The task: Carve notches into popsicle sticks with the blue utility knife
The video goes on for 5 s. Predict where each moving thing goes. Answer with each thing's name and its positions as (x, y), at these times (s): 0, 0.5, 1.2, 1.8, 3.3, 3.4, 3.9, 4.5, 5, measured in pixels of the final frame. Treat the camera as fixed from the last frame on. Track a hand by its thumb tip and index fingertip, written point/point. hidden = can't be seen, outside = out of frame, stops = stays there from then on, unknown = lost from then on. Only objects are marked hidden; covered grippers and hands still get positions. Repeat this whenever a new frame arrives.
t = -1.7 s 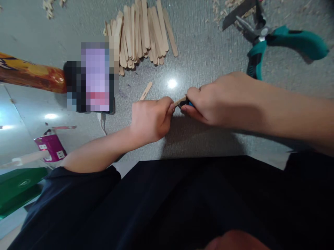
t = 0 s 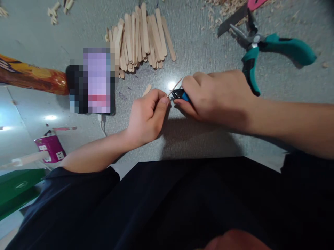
wooden popsicle stick: (172, 90) (175, 100) (176, 100) hidden (180, 106) (180, 106) (176, 97) (173, 91) (175, 92)
blue utility knife: (184, 96) (201, 97) (200, 99) (196, 88) (190, 102) (190, 101) (198, 97) (202, 116) (204, 118)
left hand: (171, 97)/(167, 110) (174, 104)/(168, 111) (168, 100)/(168, 109) unknown
right hand: (177, 102)/(186, 89) (174, 101)/(183, 90) (180, 93)/(186, 98) (183, 91)/(192, 90) (189, 105)/(197, 112) (190, 105)/(197, 111) (184, 98)/(200, 108) (177, 99)/(176, 105) (171, 99)/(177, 106)

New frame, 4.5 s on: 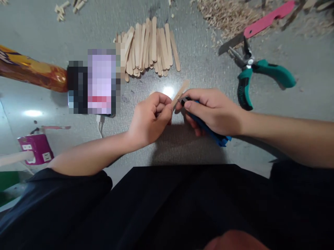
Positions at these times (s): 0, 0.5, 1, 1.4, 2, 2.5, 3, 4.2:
wooden popsicle stick: (176, 98) (178, 99) (178, 106) (176, 106) (176, 101) stops
blue utility knife: (202, 124) (205, 126) (209, 129) (209, 129) (208, 123) (209, 123) (206, 120) (199, 106)
left hand: (170, 106)/(169, 111) (175, 107)/(168, 113) (174, 112)/(171, 113) (176, 111)/(172, 113) (175, 102)/(171, 113) (178, 106)/(174, 112) stops
right hand: (180, 106)/(179, 112) (175, 105)/(179, 112) (174, 108)/(181, 115) (176, 108)/(180, 115) (174, 108)/(177, 114) (176, 105)/(178, 112) (175, 109)/(180, 115) (183, 111)/(192, 114)

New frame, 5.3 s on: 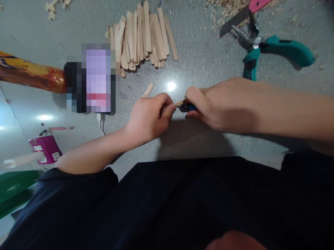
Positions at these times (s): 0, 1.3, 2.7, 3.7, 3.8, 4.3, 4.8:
wooden popsicle stick: (178, 104) (178, 105) (178, 105) (172, 87) (171, 89) (175, 90) (176, 94)
blue utility knife: (190, 107) (187, 108) (189, 107) (208, 89) (202, 105) (202, 119) (206, 122)
left hand: (175, 107)/(168, 114) (174, 107)/(167, 115) (174, 107)/(168, 115) (165, 90)/(164, 102) (167, 91)/(164, 102) (176, 95)/(168, 106) (173, 101)/(169, 105)
right hand: (188, 115)/(195, 110) (189, 115)/(195, 110) (187, 111)/(195, 104) (191, 68)/(192, 93) (182, 83)/(184, 101) (173, 98)/(177, 105) (172, 98)/(177, 109)

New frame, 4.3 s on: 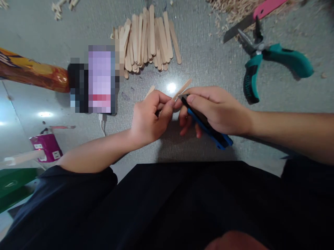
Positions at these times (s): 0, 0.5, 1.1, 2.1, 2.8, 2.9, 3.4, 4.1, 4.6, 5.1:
wooden popsicle stick: (178, 94) (178, 97) (180, 96) (183, 99) (177, 89) (178, 89) (189, 102) (198, 119) (182, 96) (177, 100)
blue utility knife: (204, 124) (207, 126) (207, 127) (204, 110) (208, 115) (210, 113) (210, 118) (208, 111) (212, 115) (216, 92)
left hand: (178, 98)/(170, 108) (175, 104)/(171, 108) (182, 101)/(172, 111) (181, 103)/(170, 111) (173, 100)/(168, 102) (172, 101)/(170, 102) (177, 112)/(176, 109) (180, 122)/(181, 121) (177, 104)/(167, 100) (174, 99)/(170, 101)
right hand: (175, 101)/(179, 109) (174, 101)/(179, 112) (175, 99)/(179, 111) (173, 116)/(191, 125) (173, 112)/(189, 118) (174, 102)/(190, 109) (174, 109)/(187, 108) (181, 125)/(197, 117) (178, 103)/(198, 106) (212, 49)/(210, 94)

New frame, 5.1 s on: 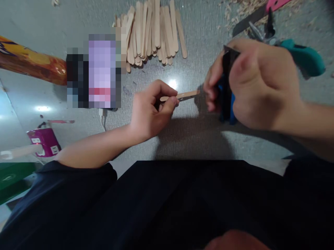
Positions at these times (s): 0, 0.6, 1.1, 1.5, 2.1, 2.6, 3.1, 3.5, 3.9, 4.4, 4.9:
wooden popsicle stick: (181, 96) (183, 101) (182, 103) (181, 104) (181, 102) (181, 102) (182, 101) (182, 101) (181, 103) (181, 102) (181, 99)
blue utility knife: (227, 87) (194, 103) (190, 107) (188, 107) (187, 106) (186, 106) (187, 104) (187, 103) (188, 104) (188, 104) (190, 103)
left hand: (178, 95)/(173, 97) (177, 103)/(175, 105) (177, 106)/(172, 108) (177, 106)/(173, 109) (176, 104)/(172, 110) (176, 106)/(171, 110) (175, 106)/(172, 109) (178, 104)/(170, 109) (175, 104)/(170, 111) (174, 104)/(170, 111) (176, 100)/(168, 106)
right hand: (229, 36)/(218, 89) (195, 106)/(202, 102) (194, 107)/(203, 108) (196, 109)/(203, 113) (197, 105)/(205, 111) (198, 104)/(201, 110) (195, 104)/(201, 108) (195, 104)/(200, 106) (194, 105)/(200, 105) (191, 108)/(196, 102) (190, 106)/(197, 98)

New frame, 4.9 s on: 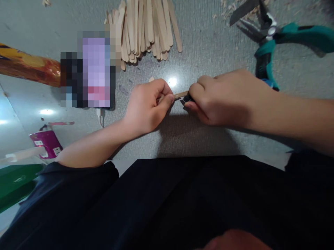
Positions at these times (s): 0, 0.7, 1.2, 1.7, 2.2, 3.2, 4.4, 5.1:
wooden popsicle stick: (177, 96) (178, 97) (179, 98) (178, 95) (178, 87) (176, 88) (180, 90) (182, 89)
blue utility knife: (188, 99) (186, 99) (185, 101) (185, 97) (188, 93) (193, 93) (204, 118) (210, 118)
left hand: (173, 96)/(165, 104) (175, 99)/(167, 107) (178, 102)/(167, 107) (177, 95)/(166, 105) (177, 89)/(167, 103) (181, 95)/(170, 105) (180, 99)/(173, 106) (183, 99)/(174, 105)
right hand: (188, 102)/(195, 93) (187, 102)/(197, 97) (189, 102)/(201, 100) (186, 99)/(196, 96) (183, 97)/(189, 89) (179, 98)/(191, 92) (184, 94)/(185, 108) (177, 97)/(189, 110)

